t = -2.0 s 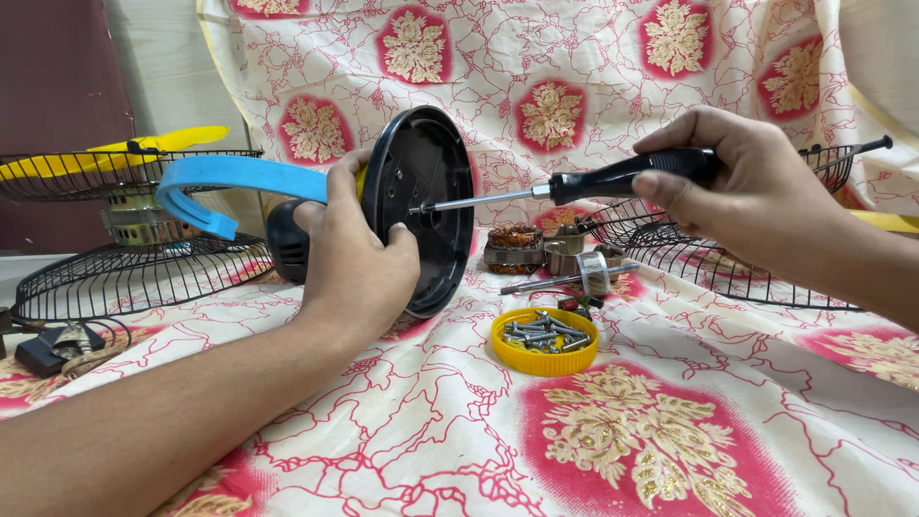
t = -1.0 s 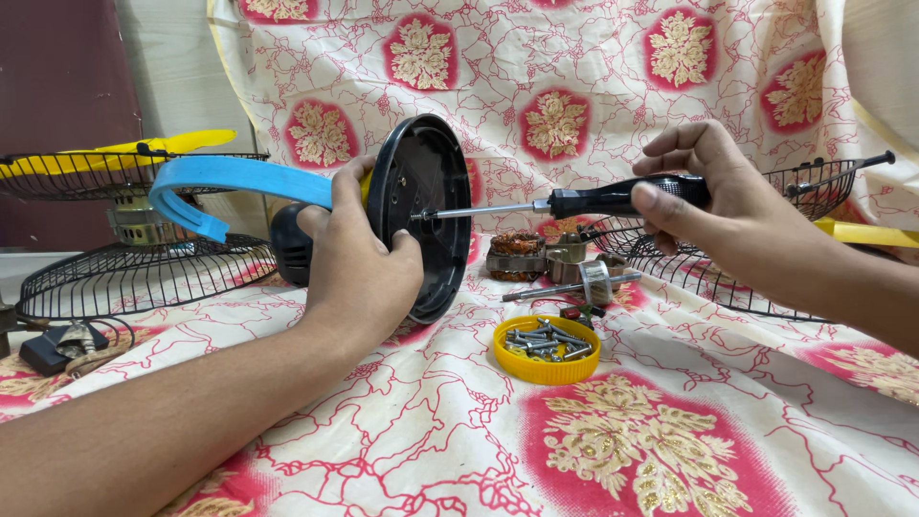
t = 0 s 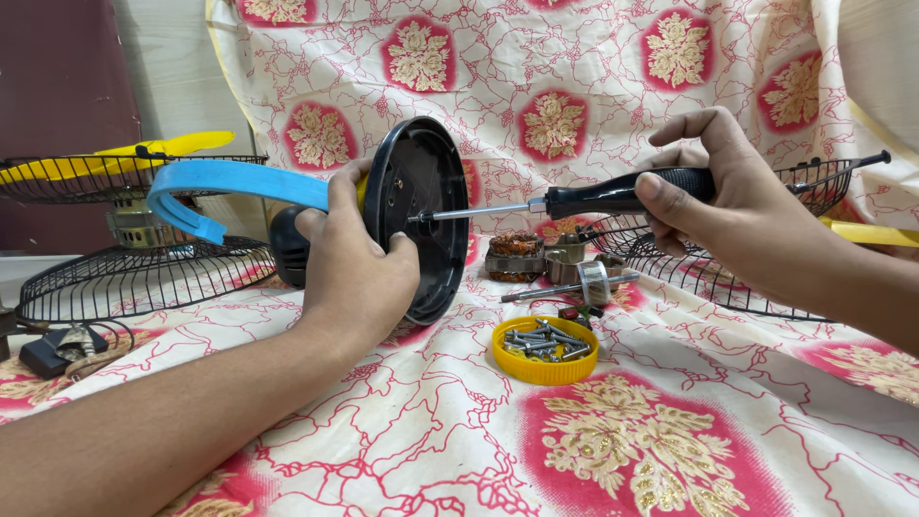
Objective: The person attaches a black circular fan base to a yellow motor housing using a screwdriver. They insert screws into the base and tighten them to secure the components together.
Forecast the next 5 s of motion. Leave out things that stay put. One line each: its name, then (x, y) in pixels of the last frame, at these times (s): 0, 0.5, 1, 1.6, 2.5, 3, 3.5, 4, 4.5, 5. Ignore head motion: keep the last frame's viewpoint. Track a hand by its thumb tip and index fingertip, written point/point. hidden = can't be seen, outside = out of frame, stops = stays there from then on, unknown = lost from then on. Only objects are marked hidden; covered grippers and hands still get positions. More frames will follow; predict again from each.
black round fan base with yellow housing and blue arm: (406, 210) (406, 211) (404, 210) (412, 208) (422, 177) (401, 191) (391, 189) (393, 210) (380, 192) (349, 216)
black-handled screwdriver: (589, 200) (591, 200) (591, 199) (595, 206) (628, 160) (605, 175) (595, 195) (596, 191) (577, 206) (556, 236)
left hand: (397, 240)/(358, 159) (399, 240)/(361, 161) (399, 241)/(361, 161) (377, 224)/(383, 202) (400, 185)/(408, 162) (381, 182)/(402, 157) (373, 195)/(388, 165) (373, 200)/(387, 178) (324, 141)/(366, 142) (304, 137)/(359, 149)
right hand: (651, 190)/(657, 157) (650, 189)/(650, 161) (662, 193)/(654, 151) (660, 212)/(633, 185) (705, 163)/(672, 140) (667, 199)/(657, 154) (663, 186)/(636, 196) (667, 177)/(636, 185) (624, 232)/(609, 217) (615, 205)/(605, 255)

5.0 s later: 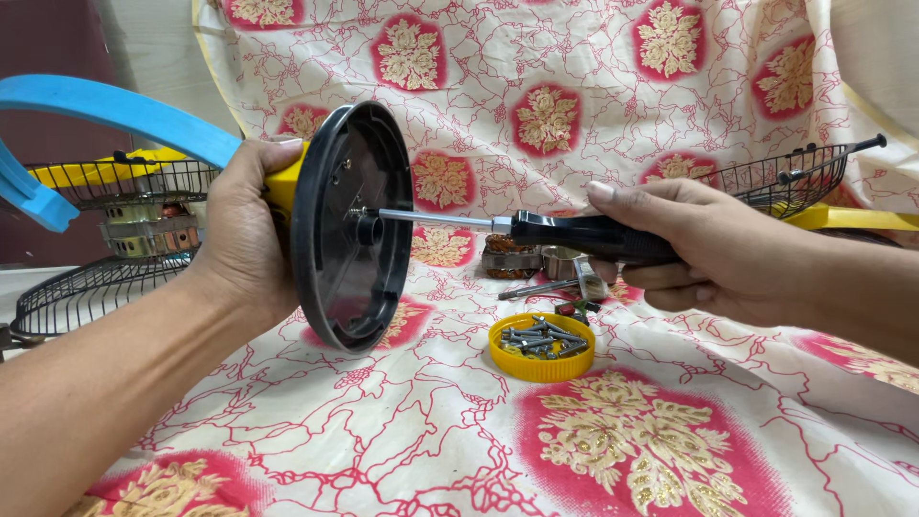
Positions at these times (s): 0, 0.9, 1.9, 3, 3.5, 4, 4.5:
black round fan base with yellow housing and blue arm: (340, 218) (336, 222) (341, 229) (331, 231) (327, 227) (328, 232) (322, 225)
black-handled screwdriver: (549, 231) (541, 226) (551, 248) (546, 250) (537, 222) (541, 242) (530, 238)
left hand: (292, 141)/(348, 150) (294, 147)/(351, 162) (301, 149)/(363, 169) (288, 152)/(350, 169) (278, 144)/(344, 157) (286, 148)/(349, 160) (270, 140)/(338, 155)
right hand: (606, 198)/(598, 248) (604, 233)/(599, 232) (617, 210)/(592, 263) (598, 215)/(587, 266) (602, 256)/(583, 215) (621, 212)/(595, 256) (593, 273)/(575, 236)

